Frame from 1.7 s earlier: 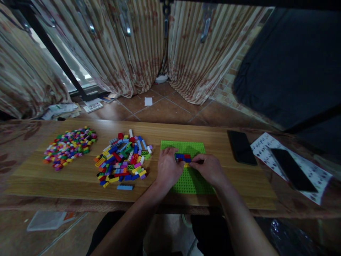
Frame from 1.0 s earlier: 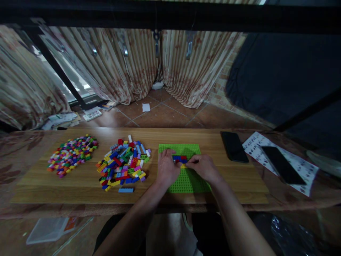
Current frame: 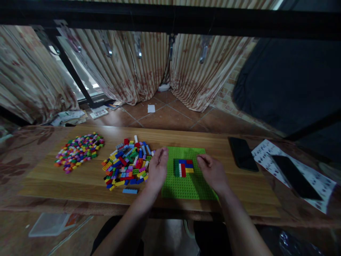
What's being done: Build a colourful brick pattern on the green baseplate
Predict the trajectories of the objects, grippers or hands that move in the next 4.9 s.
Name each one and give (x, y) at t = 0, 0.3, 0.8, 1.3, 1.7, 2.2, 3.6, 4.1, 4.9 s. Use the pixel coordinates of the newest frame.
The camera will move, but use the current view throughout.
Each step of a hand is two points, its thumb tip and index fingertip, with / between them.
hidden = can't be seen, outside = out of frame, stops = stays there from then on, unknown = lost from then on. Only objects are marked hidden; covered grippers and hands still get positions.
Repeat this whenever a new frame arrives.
long light blue brick: (130, 191) (130, 191) (130, 191) (130, 191) (130, 191) (130, 191) (130, 191) (136, 184) (137, 185)
left hand: (166, 152)/(168, 150) (162, 151)/(171, 148) (170, 155)/(174, 149) (172, 157)/(176, 150) (168, 156)/(173, 149) (173, 157)/(176, 149) (86, 149)/(88, 145) (85, 150)/(85, 146) (93, 148)/(94, 145)
right hand: (197, 158)/(195, 159) (209, 150)/(198, 151) (209, 156)/(197, 149) (205, 158)/(196, 151) (206, 156)/(197, 149) (204, 158)/(195, 148) (131, 196)/(130, 194) (140, 183)/(139, 180) (137, 173)/(137, 168)

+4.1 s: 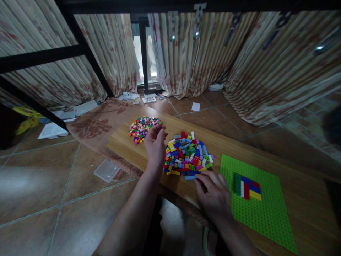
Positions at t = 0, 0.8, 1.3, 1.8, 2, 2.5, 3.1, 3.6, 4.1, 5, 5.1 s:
long light blue brick: (190, 178) (190, 179) (194, 187) stops
lime green brick: hidden hidden hidden (206, 158) (206, 160) (204, 160) (201, 158) (199, 160) (210, 155) (264, 186) (274, 189)
left hand: (165, 129)/(164, 126) (171, 131)/(169, 127) (177, 133)/(175, 130) (181, 133)/(178, 131) (184, 134)/(180, 131) (185, 134)/(181, 132) (189, 136)/(185, 132) (188, 136)/(184, 133) (208, 149)/(207, 144) (263, 182)/(256, 183) (258, 178)/(252, 179)
right hand: (198, 179)/(195, 176) (194, 167)/(193, 162) (212, 160)/(207, 155) (206, 160)/(203, 154) (205, 161)/(203, 155) (204, 162)/(203, 159) (203, 162)/(201, 156) (202, 163)/(198, 154) (213, 157)/(210, 152) (263, 190)/(257, 184) (274, 195)/(268, 188)

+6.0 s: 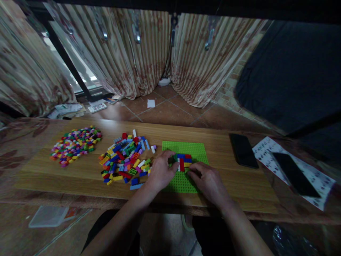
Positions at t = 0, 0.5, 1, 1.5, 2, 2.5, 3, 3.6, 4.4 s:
left hand: (176, 163)/(176, 155) (176, 165)/(178, 157) (176, 165)/(178, 157) (178, 165)/(178, 156) (183, 165)/(178, 152) (182, 166)/(177, 151) (182, 166)/(178, 151) (183, 178)/(187, 169) (202, 217)/(202, 208)
right hand: (189, 172)/(188, 172) (189, 173)/(186, 171) (189, 174)/(187, 172) (189, 170)/(188, 168) (191, 166)/(194, 165) (190, 167)/(194, 165) (189, 167)/(193, 165) (186, 155)/(187, 157) (150, 175)/(148, 173)

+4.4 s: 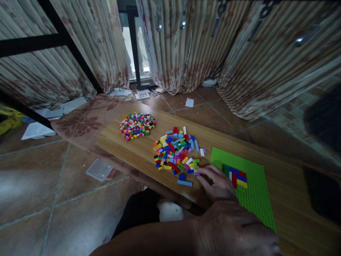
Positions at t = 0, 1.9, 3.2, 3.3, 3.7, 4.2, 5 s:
left hand: (278, 254)/(271, 240) (252, 205)/(255, 210) (261, 220)/(258, 218) (260, 219)/(257, 217) (253, 213)/(256, 215) (268, 239)/(268, 238) (267, 237)/(260, 232)
right hand: (199, 175)/(195, 172) (198, 170)/(195, 166) (180, 165)/(175, 161) (177, 164)/(174, 160) (177, 164)/(175, 162) (181, 160)/(177, 158) (179, 160)/(178, 160)

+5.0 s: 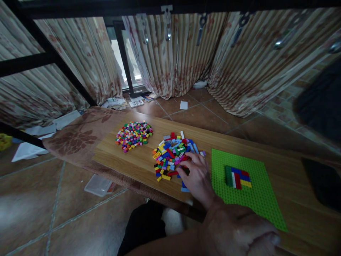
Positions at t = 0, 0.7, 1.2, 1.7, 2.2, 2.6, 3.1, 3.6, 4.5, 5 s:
small lilac brick: hidden hidden (180, 168) (247, 164) (259, 191) (254, 188) (253, 188) (252, 189) (255, 194) (255, 194)
left hand: (280, 242)/(273, 236) (281, 242)/(272, 234) (248, 203)/(255, 207) (216, 167)/(220, 169) (233, 180)/(234, 173) (232, 181)/(231, 172) (230, 181)/(231, 172) (230, 181)/(231, 172) (226, 177)/(229, 168) (229, 178)/(233, 167)
right hand: (180, 167)/(179, 167) (187, 168)/(180, 166) (182, 169)/(178, 167) (241, 167)/(243, 163) (260, 193)/(253, 190) (252, 191)/(249, 185) (255, 186)/(251, 184) (251, 184)/(252, 186) (275, 178)/(269, 184) (279, 184)/(271, 184)

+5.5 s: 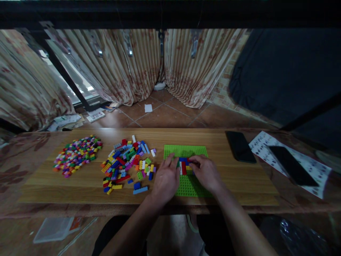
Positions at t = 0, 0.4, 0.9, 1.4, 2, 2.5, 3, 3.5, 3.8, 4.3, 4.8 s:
long light blue brick: (141, 190) (141, 190) (141, 190) (141, 190) (141, 192) (143, 178) (146, 178) (141, 175) (140, 172) stops
left hand: (178, 168)/(179, 159) (178, 170)/(181, 162) (167, 161)/(169, 151) (114, 146)/(122, 144) (103, 149)/(110, 148) (115, 149)/(119, 148) (95, 150)/(96, 147) (79, 156)/(81, 152) (84, 156)/(87, 152) (112, 165)/(111, 161) (110, 164)/(110, 160)
right hand: (191, 163)/(187, 162) (191, 165)/(188, 163) (203, 149)/(202, 149) (173, 159)/(172, 159) (143, 192)/(142, 193) (148, 180)/(147, 181) (151, 180)/(148, 181) (143, 174)/(142, 173) (142, 169)/(142, 168) stops

